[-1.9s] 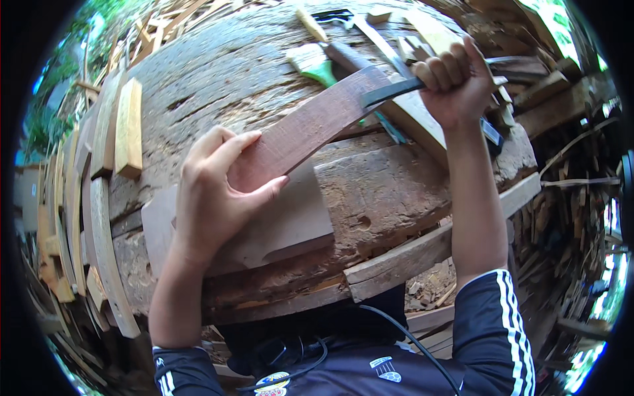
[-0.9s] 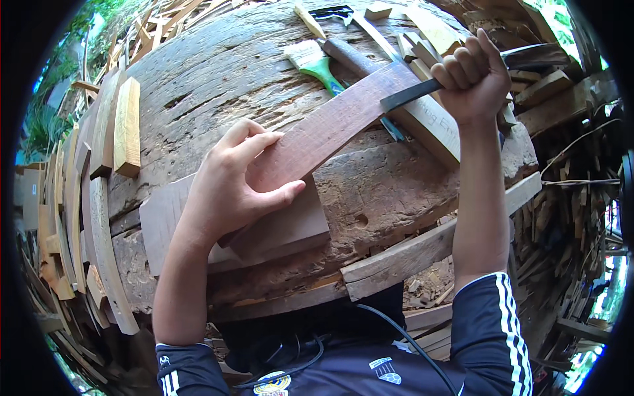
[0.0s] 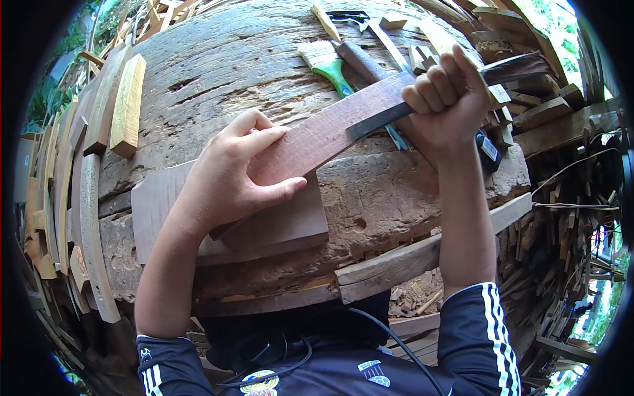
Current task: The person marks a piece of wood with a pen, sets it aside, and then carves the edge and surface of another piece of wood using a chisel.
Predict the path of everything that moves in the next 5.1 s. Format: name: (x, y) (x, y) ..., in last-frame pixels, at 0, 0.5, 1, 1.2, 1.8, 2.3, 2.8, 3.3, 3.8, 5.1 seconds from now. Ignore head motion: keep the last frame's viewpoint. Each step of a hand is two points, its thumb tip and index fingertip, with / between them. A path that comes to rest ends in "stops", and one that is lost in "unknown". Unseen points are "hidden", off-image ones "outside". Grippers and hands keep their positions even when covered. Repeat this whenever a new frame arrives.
reddish wooden plank: (322, 137) (318, 138) (324, 138) (321, 140) (313, 141) (323, 141) (321, 140) (310, 146) (298, 138) (333, 127)
long chisel with dark wooden handle: (452, 91) (459, 91) (483, 94) (454, 94) (452, 81) (462, 82) (472, 90) (476, 94) (469, 92) (450, 91)
right hand: (463, 47)/(468, 91) (472, 52)/(475, 97) (491, 59)/(492, 98) (470, 55)/(471, 97) (461, 45)/(464, 85) (471, 47)/(474, 86) (486, 56)/(486, 93) (488, 59)/(488, 98) (481, 55)/(481, 93) (461, 53)/(465, 96)

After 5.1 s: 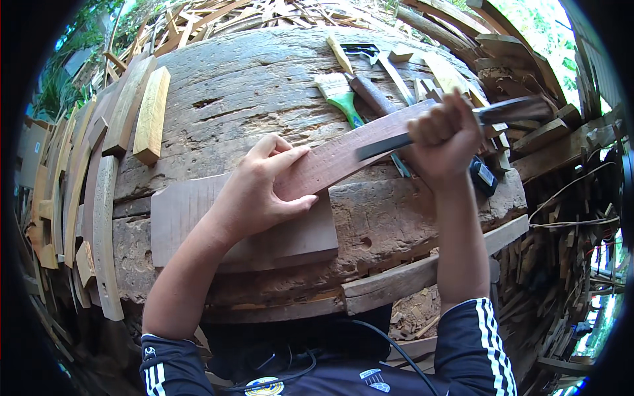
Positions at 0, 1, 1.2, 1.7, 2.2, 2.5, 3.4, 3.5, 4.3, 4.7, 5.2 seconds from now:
reddish wooden plank: (349, 154) (359, 154) (347, 155) (348, 150) (348, 150) (357, 163) (373, 155) stops
long chisel with dark wooden handle: (452, 125) (473, 119) (444, 115) (441, 121) (442, 123) (443, 132) (447, 121) stops
left hand: (314, 197)/(310, 149) (321, 197)/(317, 149) (313, 196)/(309, 149) (311, 199)/(305, 149) (313, 198)/(309, 148) (317, 206)/(320, 154) (343, 147)/(335, 147) (342, 147)/(333, 147) (335, 141)/(332, 140) (339, 147)/(333, 144) (340, 145)/(331, 145)
right hand: (463, 90)/(465, 129) (479, 86)/(476, 122) (444, 77)/(444, 119) (445, 83)/(444, 123) (449, 88)/(447, 125) (442, 94)/(440, 133) (429, 84)/(425, 123) stops

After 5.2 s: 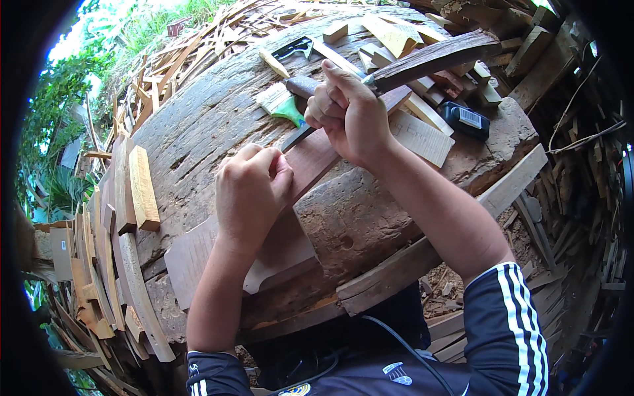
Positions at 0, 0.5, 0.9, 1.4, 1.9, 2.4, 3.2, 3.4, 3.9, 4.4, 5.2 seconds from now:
reddish wooden plank: (317, 156) (317, 156) (317, 156) (317, 156) (317, 156) (317, 156) (317, 156) (317, 156) (317, 156) (301, 170) (289, 181)
long chisel with dark wooden handle: (371, 84) (371, 85) (370, 84) (370, 85) (369, 85) (370, 85) (371, 85) (372, 85) (368, 84) (397, 77) (363, 104)
left hand: (281, 161)/(275, 164) (280, 161)/(274, 163) (278, 160)/(274, 162) (281, 163)/(274, 166) (282, 161)/(275, 162) (281, 160)/(275, 163) (283, 162)/(276, 162) (282, 161)/(275, 162) (277, 163)/(271, 167) (271, 242)/(249, 190) (259, 257)/(256, 196)
right hand: (328, 63)/(341, 102) (325, 64)/(337, 101) (324, 64)/(335, 100) (327, 63)/(341, 100) (327, 64)/(342, 100) (327, 64)/(340, 100) (328, 65)/(338, 101) (327, 64)/(339, 100) (327, 64)/(340, 100) (398, 29)/(405, 75) (349, 54)/(372, 102)

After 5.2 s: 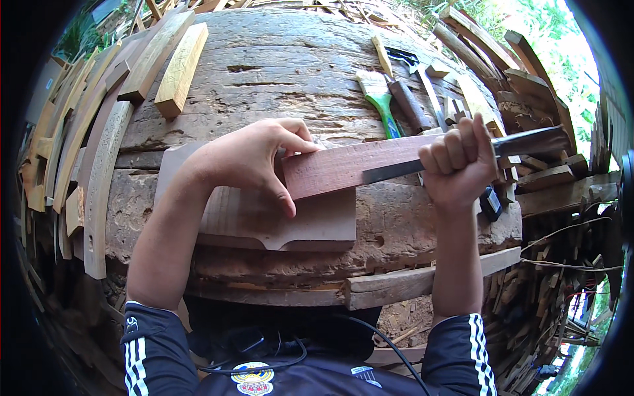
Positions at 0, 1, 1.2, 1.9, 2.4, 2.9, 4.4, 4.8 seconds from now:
reddish wooden plank: (369, 162) (383, 161) (379, 160) (384, 160) (378, 157) (387, 161) (387, 162) (393, 161)
long chisel with dark wooden handle: (470, 152) (480, 160) (472, 157) (448, 157) (439, 152) (482, 156) (454, 141) (454, 150)
left hand: (292, 213)/(323, 153) (294, 177)/(323, 154) (291, 179)/(319, 156) (299, 180)/(324, 155) (298, 179)/(320, 155) (300, 182)/(324, 157) (302, 178)/(323, 156) (304, 179)/(325, 155)
right hand: (486, 117)/(477, 156) (496, 121)/(486, 160) (489, 119)/(480, 157) (465, 117)/(459, 158) (455, 114)/(449, 153) (495, 125)/(485, 158) (462, 107)/(453, 143) (461, 115)/(451, 154)

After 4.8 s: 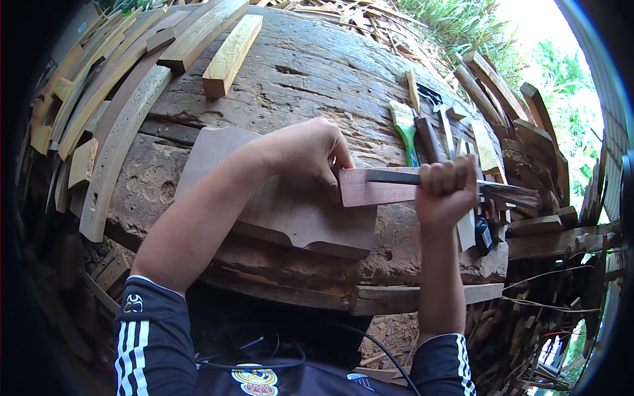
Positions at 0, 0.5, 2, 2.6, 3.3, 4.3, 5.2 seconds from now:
reddish wooden plank: (406, 186) (393, 179) (398, 186) (394, 182) (407, 179) (407, 179) (396, 174)
long chisel with dark wooden handle: (462, 184) (437, 186) (486, 189) (484, 186) (490, 191) (489, 188) (482, 194)
left hand: (327, 187)/(349, 170) (325, 190)/(345, 173) (347, 206)/(359, 161) (345, 201)/(360, 154) (390, 158)/(385, 144) (388, 158)/(377, 153) (355, 207)/(354, 165)
right hand: (472, 156)/(458, 187) (448, 154)/(435, 190) (493, 164)/(482, 185) (495, 163)/(483, 184) (493, 167)/(482, 183) (491, 164)/(480, 180) (496, 171)/(483, 190)

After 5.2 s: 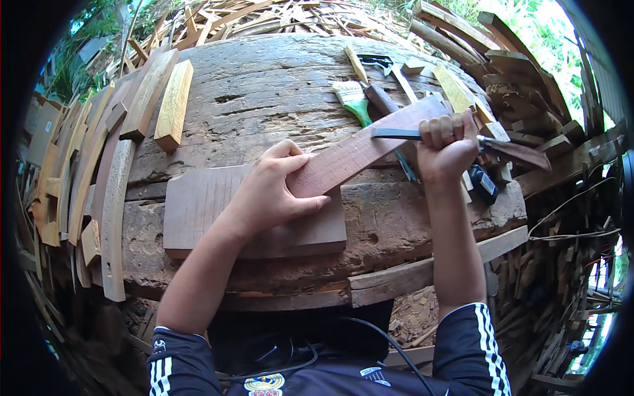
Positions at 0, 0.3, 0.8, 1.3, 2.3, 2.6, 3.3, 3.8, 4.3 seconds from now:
reddish wooden plank: (359, 153) (373, 159) (374, 168) (360, 165) (368, 160) (364, 156) (363, 154) (353, 154) (347, 152)
long chisel with dark wooden handle: (464, 141) (471, 140) (458, 138) (447, 137) (484, 133) (465, 132) (488, 141) (512, 142) (507, 139)
left hand: (324, 201)/(312, 161) (326, 205)/(318, 163) (324, 207)/(319, 167) (319, 207)/(312, 166) (321, 207)/(309, 164) (313, 207)/(303, 164) (281, 188)/(274, 153) (279, 182)/(274, 162) (274, 181)/(272, 160)
right hand: (470, 110)/(462, 137) (475, 112)/(467, 139) (462, 110)/(457, 137) (451, 106)/(444, 135) (482, 105)/(477, 131) (466, 100)/(461, 132) (491, 118)/(488, 138) (524, 118)/(512, 140) (520, 112)/(511, 138)

